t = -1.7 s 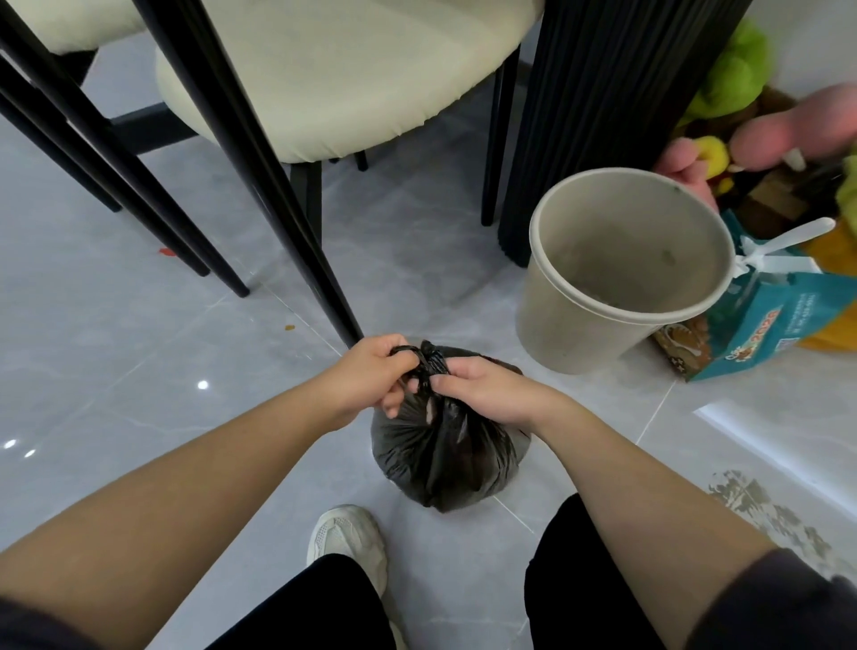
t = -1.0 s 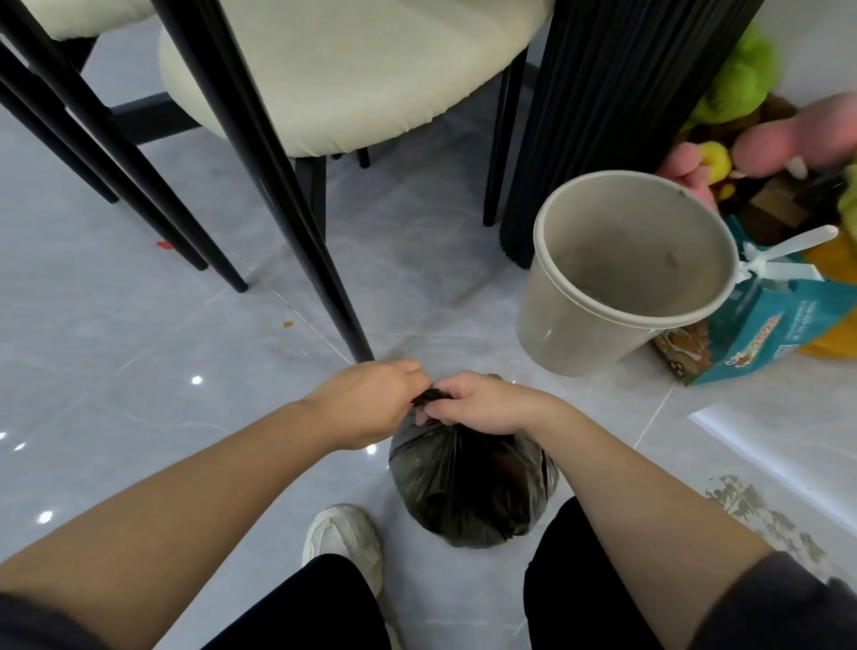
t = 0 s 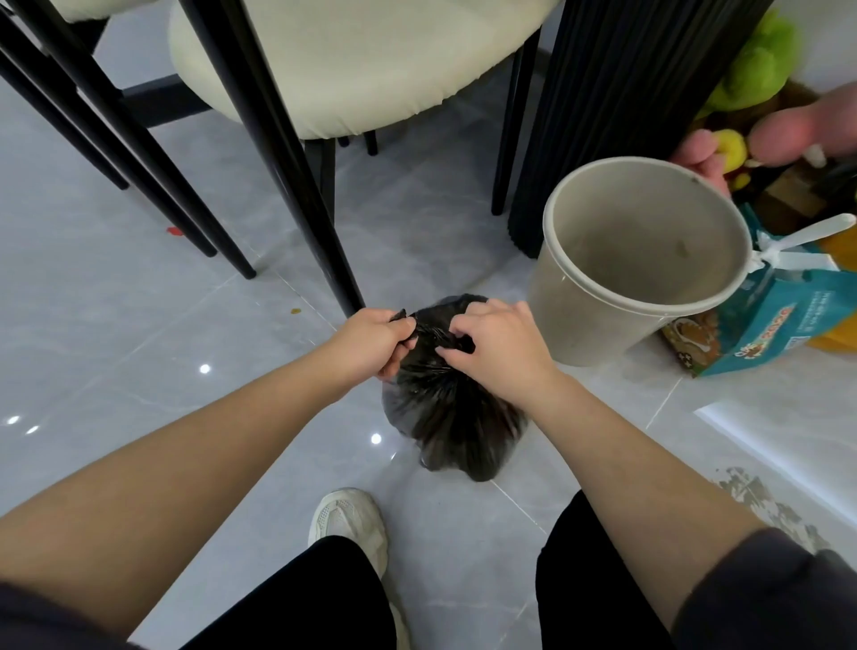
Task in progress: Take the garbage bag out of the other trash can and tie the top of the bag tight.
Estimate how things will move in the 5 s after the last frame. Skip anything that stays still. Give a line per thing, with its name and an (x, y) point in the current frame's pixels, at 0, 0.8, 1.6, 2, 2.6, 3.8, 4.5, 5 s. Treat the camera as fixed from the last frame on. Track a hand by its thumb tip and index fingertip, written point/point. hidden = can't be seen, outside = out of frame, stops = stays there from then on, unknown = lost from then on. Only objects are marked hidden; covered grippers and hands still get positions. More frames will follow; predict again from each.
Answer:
black garbage bag: (454, 395) (449, 395) (437, 377) (468, 427) (464, 393) (417, 444) (446, 433) (456, 401)
left hand: (413, 319)/(412, 343) (410, 321)/(411, 347) (410, 321)/(409, 346) (421, 342)/(423, 370) (427, 362)/(420, 387) (454, 358)/(467, 358) (450, 365)/(453, 360) (443, 336)/(447, 339)
right hand: (437, 345)/(453, 340) (443, 349)/(467, 347) (443, 347)/(465, 346) (454, 350)/(458, 361) (462, 355)/(462, 342) (470, 428)/(465, 426) (467, 406)/(456, 408) (465, 354)/(452, 349)

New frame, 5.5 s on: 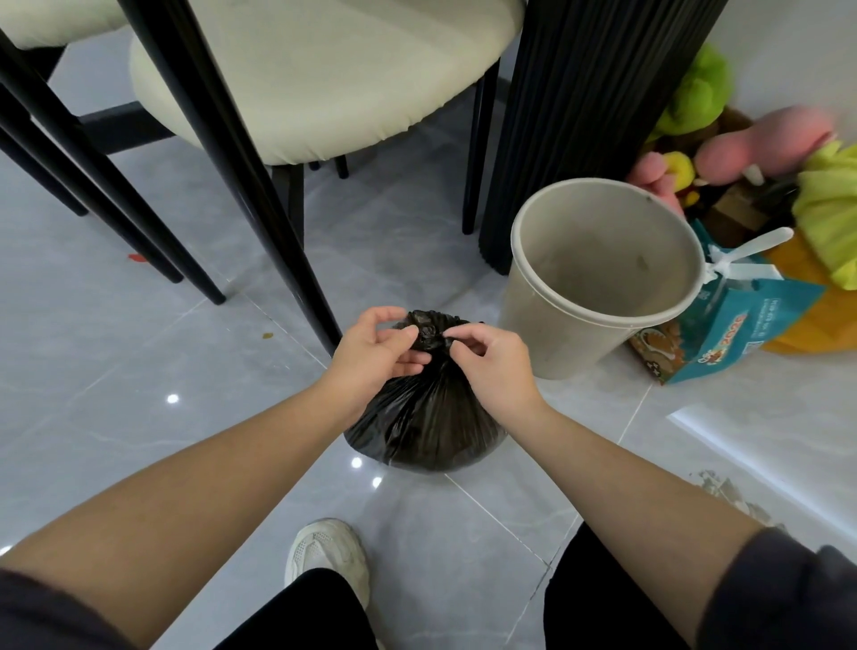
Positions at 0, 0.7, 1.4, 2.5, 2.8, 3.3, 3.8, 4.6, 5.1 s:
black garbage bag: (427, 402) (438, 400) (432, 402) (428, 425) (437, 411) (435, 417) (428, 408) (424, 408) (422, 414)
left hand: (412, 331)/(410, 320) (442, 356)/(442, 360) (425, 353)/(435, 342) (425, 352)/(429, 355) (422, 355)/(428, 365) (425, 363)/(427, 365) (424, 352)/(430, 357) (423, 354)/(429, 350) (417, 364)/(424, 371)
right hand: (455, 344)/(440, 334) (452, 349)/(447, 340) (436, 355)/(453, 340) (442, 355)/(437, 353) (440, 359)/(436, 357) (440, 361)/(434, 364) (441, 360)/(435, 363) (442, 358)/(444, 342) (432, 384)/(427, 362)

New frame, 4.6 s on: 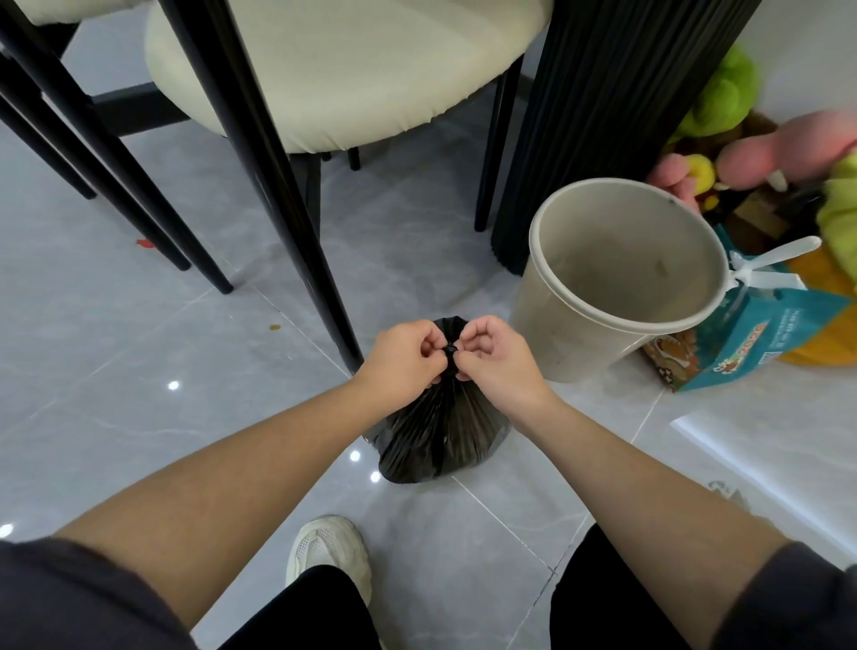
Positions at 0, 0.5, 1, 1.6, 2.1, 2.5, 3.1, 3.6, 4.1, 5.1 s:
black garbage bag: (437, 409) (434, 415) (435, 431) (392, 364) hidden hidden hidden outside outside outside
left hand: (436, 354)/(444, 350) (430, 363)/(437, 370) (418, 372)/(428, 385) (339, 316)/(323, 303) unknown
right hand: (457, 358)/(460, 342) (445, 384)/(440, 362) (435, 391)/(435, 384) (375, 315)/(366, 313) unknown

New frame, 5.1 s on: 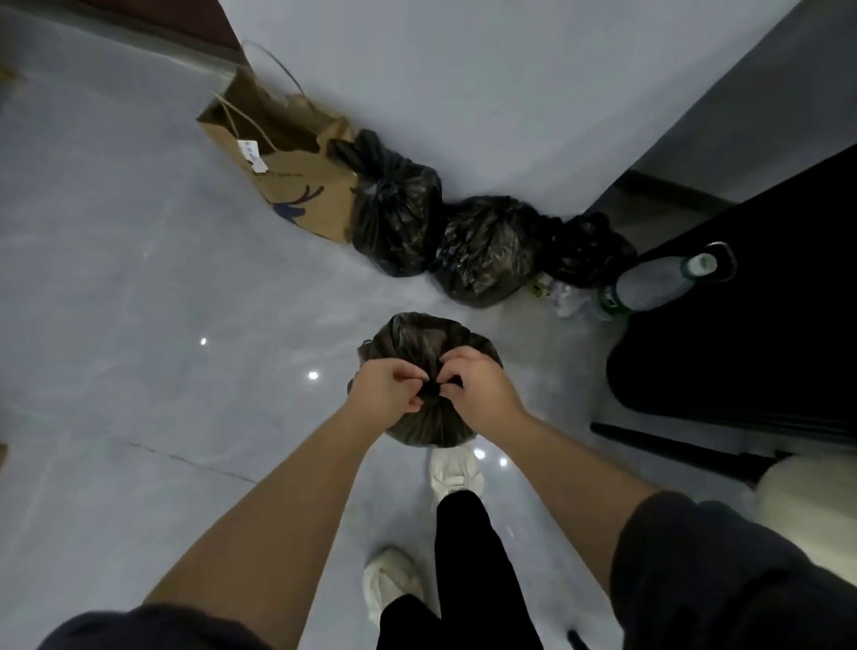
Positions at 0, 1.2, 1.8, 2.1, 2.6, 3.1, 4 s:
black garbage bag: (427, 379) (415, 318) (413, 312) (411, 325) (419, 317) (417, 324) (427, 317)
left hand: (413, 381)/(424, 382) (417, 318)/(416, 300) (406, 329)/(403, 315) (401, 326)/(370, 310) (415, 311)/(387, 296) (406, 336)/(380, 334) (445, 342)/(425, 277)
right hand: (441, 385)/(436, 385) (454, 322)/(452, 308) (444, 342)/(448, 324) (426, 343)/(457, 315) (445, 313)/(466, 296) (452, 328)/(475, 317) (482, 310)/(503, 300)

